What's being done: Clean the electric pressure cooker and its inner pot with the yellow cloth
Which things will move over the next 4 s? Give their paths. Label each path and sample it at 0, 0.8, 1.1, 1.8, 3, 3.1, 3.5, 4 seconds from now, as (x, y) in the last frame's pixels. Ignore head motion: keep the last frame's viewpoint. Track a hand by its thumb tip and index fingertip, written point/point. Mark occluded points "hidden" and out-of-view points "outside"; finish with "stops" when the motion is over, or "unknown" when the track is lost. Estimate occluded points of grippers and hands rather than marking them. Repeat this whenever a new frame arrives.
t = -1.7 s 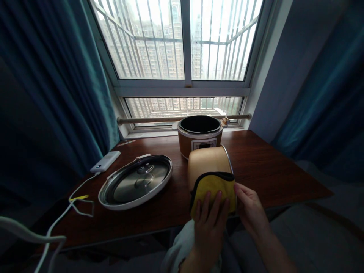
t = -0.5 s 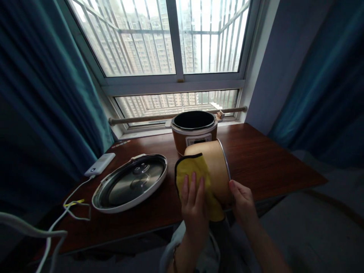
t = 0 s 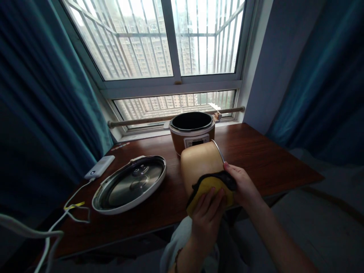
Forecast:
yellow cloth with black trim: (212, 191) (199, 193) (199, 194) (208, 180) (197, 194) (196, 191) (210, 185) (198, 199)
left hand: (218, 210)/(226, 198) (192, 187)/(181, 173) (192, 189)/(182, 174) (221, 192)/(219, 175) (197, 197)/(188, 181) (200, 198)/(195, 183) (221, 203)/(222, 188) (196, 199)/(184, 183)
right hand: (223, 163)/(217, 167) (222, 160)/(213, 163) (225, 176)/(216, 174) (220, 162)/(213, 163) (224, 176)/(215, 176) (224, 175)/(216, 175) (220, 164)/(213, 167) (222, 167)/(214, 169)

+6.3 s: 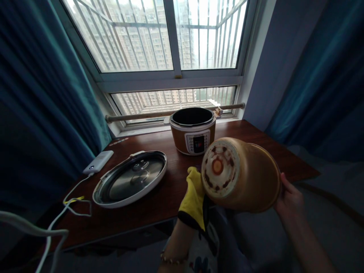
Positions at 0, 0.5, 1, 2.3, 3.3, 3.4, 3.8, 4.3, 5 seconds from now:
gold inner pot: (240, 175) (244, 181) (219, 182) (218, 180) (214, 179) (215, 179) (213, 178) (213, 178) (216, 180)
yellow cloth with black trim: (198, 195) (210, 193) (195, 188) (198, 182) (225, 178) (225, 177) (234, 169) (223, 160) (232, 163)
right hand: (278, 175)/(273, 169) (275, 195)/(273, 189) (244, 194)/(240, 189) (247, 196)/(238, 210) (218, 197)/(213, 181) (219, 196)/(213, 181) (231, 161)/(224, 156) (207, 152)/(201, 146) (220, 146)/(220, 155)

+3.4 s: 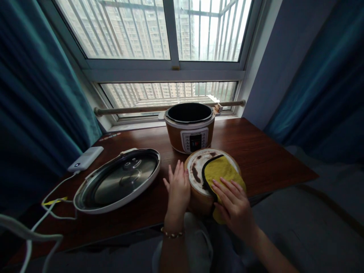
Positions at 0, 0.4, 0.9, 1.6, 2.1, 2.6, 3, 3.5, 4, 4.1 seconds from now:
yellow cloth with black trim: (224, 183) (234, 173) (222, 161) (231, 165) (236, 183) (216, 181) (233, 188) (204, 189) (204, 187) (198, 182)
right hand: (217, 203)/(211, 187) (231, 164)/(223, 157) (204, 153)/(199, 145) (219, 146)/(218, 155) (229, 169)/(225, 160) (212, 205)/(204, 188) (240, 194)/(240, 178) (222, 175)/(213, 166) (233, 161)/(229, 156) (234, 161)/(230, 156)

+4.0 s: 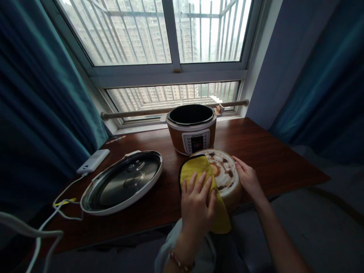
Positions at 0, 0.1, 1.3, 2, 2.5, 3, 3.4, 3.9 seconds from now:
yellow cloth with black trim: (205, 190) (198, 184) (191, 191) (224, 183) (197, 186) (202, 205) (208, 210) (208, 212)
left hand: (212, 190)/(212, 176) (208, 182)/(210, 170) (184, 178)/(185, 168) (240, 197)/(241, 180) (188, 166)/(189, 156) (188, 197)/(184, 184) (194, 216)/(194, 206) (192, 218)/(197, 207)

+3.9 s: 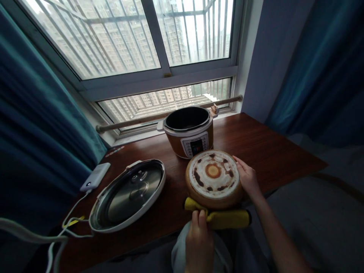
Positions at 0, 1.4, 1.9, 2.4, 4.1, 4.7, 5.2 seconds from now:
gold inner pot: (214, 181) (217, 185) (217, 185) (217, 185) (217, 185) (219, 183) (222, 181)
yellow cloth with black trim: (216, 215) (268, 272) (278, 164) (256, 168) (266, 172) stops
left hand: (201, 223)/(205, 212) (236, 249)/(235, 232) (212, 244)/(215, 235) (197, 236)/(204, 235) unknown
right hand: (237, 163)/(233, 157) (242, 255)/(225, 225) (270, 169)/(277, 156) (251, 183)/(249, 172) (237, 209)/(246, 191) (243, 205)/(249, 189) (248, 202)/(253, 185)

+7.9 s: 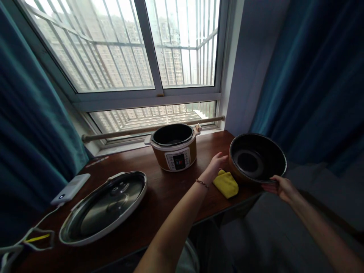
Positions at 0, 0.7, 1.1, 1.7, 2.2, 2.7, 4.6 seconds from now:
gold inner pot: (257, 160) (258, 165) (257, 166) (257, 168) (255, 165) stops
yellow cloth with black trim: (226, 184) (227, 185) (201, 202) (176, 223) (179, 212) (215, 152) hidden
electric pressure cooker body: (174, 147) (174, 147) (174, 147) (174, 147) (174, 147) (174, 147) (179, 163)
left hand: (227, 159)/(223, 155) (217, 186)/(214, 183) (195, 195)/(191, 194) (167, 212)/(162, 208) (171, 195)/(168, 190) (167, 191)/(166, 188) (143, 155)/(145, 157)
right hand: (269, 180)/(268, 180) (270, 181)/(268, 180) (270, 183)/(268, 181) (269, 176)/(266, 177) (188, 205)/(182, 203) (219, 145)/(219, 150) unknown

